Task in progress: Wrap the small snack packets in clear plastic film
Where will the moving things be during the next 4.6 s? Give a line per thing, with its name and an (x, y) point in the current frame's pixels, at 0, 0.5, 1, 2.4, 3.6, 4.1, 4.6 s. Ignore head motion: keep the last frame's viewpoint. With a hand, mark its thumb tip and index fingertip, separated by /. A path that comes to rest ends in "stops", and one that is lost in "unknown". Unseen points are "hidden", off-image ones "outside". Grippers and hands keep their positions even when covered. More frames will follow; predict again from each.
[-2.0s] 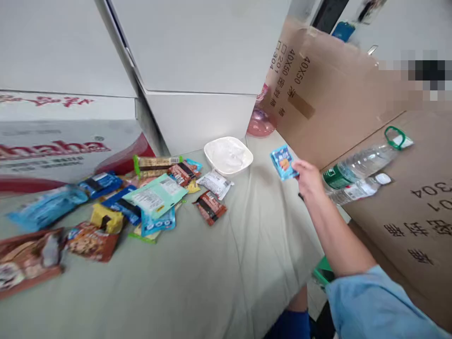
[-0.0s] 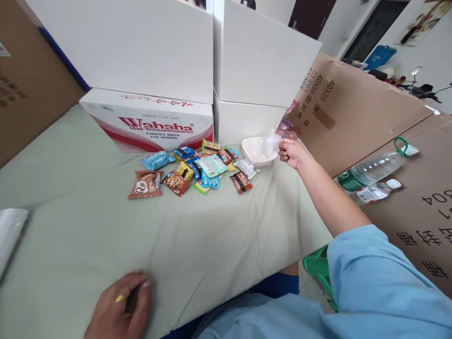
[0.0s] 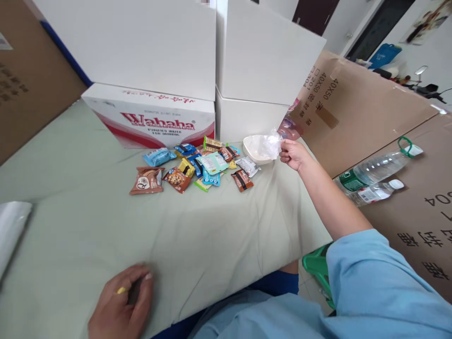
clear plastic film sheet: (270, 145) (218, 213) (216, 226) (245, 212) (222, 234) (214, 232) (218, 228)
left hand: (150, 275)/(149, 271) (211, 223)/(205, 217) (175, 243)/(170, 246) (241, 234)/(241, 229) (203, 231)/(204, 246) (184, 228)/(198, 232) (172, 230)/(190, 231)
right hand: (273, 146)/(281, 147) (228, 209)/(234, 212) (231, 209)/(232, 198) (261, 198)/(260, 202) (229, 222)/(232, 225) (232, 229)/(237, 225) (243, 232)/(248, 231)

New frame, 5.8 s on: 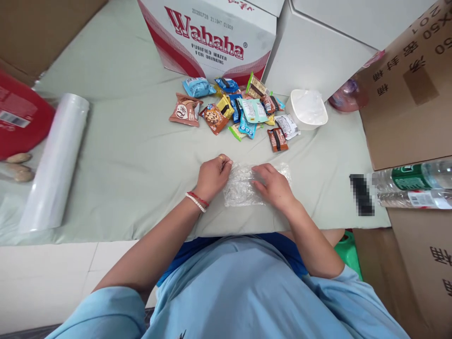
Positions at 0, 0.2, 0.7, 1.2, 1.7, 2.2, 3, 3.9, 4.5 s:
clear plastic film sheet: (251, 185) (250, 181) (248, 191) (248, 205) (242, 198) (253, 202) (241, 206) (245, 193) (245, 191)
left hand: (232, 162)/(231, 168) (229, 159)/(228, 165) (215, 152)/(216, 157) (218, 182)/(238, 174) (231, 204)/(227, 204) (257, 205)/(249, 198) (214, 177)/(210, 187) (224, 176)/(226, 161) (213, 164)/(210, 149)
right hand: (256, 181)/(252, 173) (259, 178)/(253, 178) (284, 217)/(276, 214) (265, 225)/(267, 207) (264, 202)/(259, 201) (272, 198)/(267, 200) (273, 200)/(272, 183) (289, 171)/(284, 165) (293, 217)/(288, 204)

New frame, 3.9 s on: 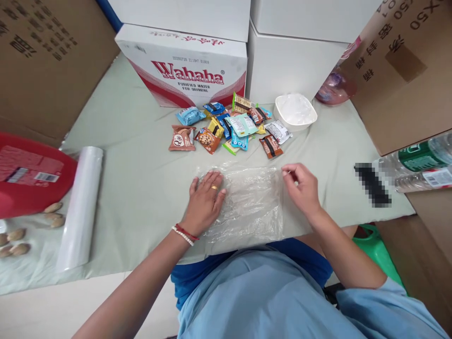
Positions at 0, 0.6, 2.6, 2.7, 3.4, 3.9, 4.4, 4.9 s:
small light blue snack packet: (239, 141) (239, 141) (249, 128) (257, 133) (242, 199) stops
mint green snack packet: (242, 125) (242, 125) (242, 125) (242, 125) (243, 127) (293, 178) (302, 180) (253, 197)
left hand: (223, 192)/(224, 177) (210, 183)/(206, 169) (221, 178)/(222, 164) stops
right hand: (283, 175)/(278, 171) (298, 221)/(291, 208) (251, 134)/(247, 131) (261, 138)/(255, 137) (254, 144)/(247, 124) (291, 168)/(291, 170) (298, 195)/(299, 179) (261, 187)/(259, 184)

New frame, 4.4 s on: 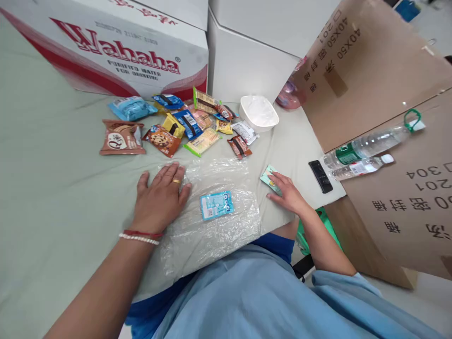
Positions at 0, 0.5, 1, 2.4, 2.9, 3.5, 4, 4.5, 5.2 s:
mint green snack packet: (272, 179) (227, 203) (202, 210) (210, 210) (210, 210) (210, 210) (211, 214) (213, 213) (215, 211)
small light blue snack packet: hidden hidden hidden hidden (225, 108) (219, 199) (212, 202) (216, 205) (216, 204)
right hand: (269, 193)/(269, 177) (236, 190)/(233, 187) (214, 210)/(205, 196) (226, 111)/(227, 115) (230, 101)/(228, 105) (231, 194)/(235, 197) (212, 219)/(206, 196) (216, 224)/(205, 191) (225, 218)/(207, 198)

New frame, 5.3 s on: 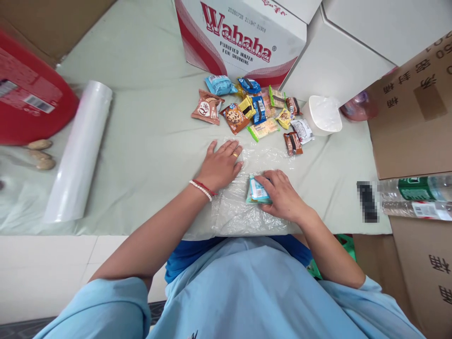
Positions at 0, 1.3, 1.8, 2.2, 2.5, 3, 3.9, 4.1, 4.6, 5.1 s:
clear plastic film sheet: (252, 196) (252, 196) (252, 193) (260, 181) (258, 179) (255, 176) (256, 177) (255, 177) (259, 171) (261, 180)
left hand: (241, 161)/(243, 148) (235, 154)/(238, 146) (222, 235)/(226, 209) (218, 208)/(218, 211) (224, 185)/(220, 190) (224, 173)/(218, 179) (247, 185)/(254, 179) (247, 186)/(256, 176) (255, 187)/(259, 179) (255, 187)/(259, 179)
right hand: (262, 202)/(254, 178) (279, 219)/(273, 204) (291, 227)/(283, 227) (296, 196)/(291, 199) (289, 183)/(287, 187) (284, 184)/(275, 179) (272, 167)/(265, 155) (261, 157)/(252, 148) (261, 136)/(263, 132) (266, 166)/(269, 165)

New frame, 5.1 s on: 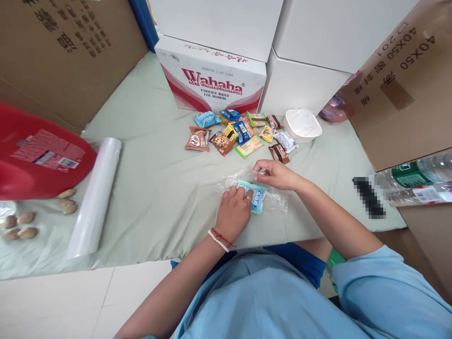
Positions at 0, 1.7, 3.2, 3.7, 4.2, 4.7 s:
clear plastic film sheet: (254, 193) (241, 193) (261, 205) (262, 201) (263, 205) (252, 194)
mint green snack packet: (251, 198) (242, 195) (247, 194) stops
small light blue snack packet: (254, 196) (244, 192) (252, 195) (254, 195) (254, 193) (251, 192)
right hand: (253, 179)/(256, 178) (247, 210)/(236, 211) (274, 188)/(272, 194) (268, 216)/(265, 208) (285, 208)/(285, 196) (262, 203)/(267, 206)

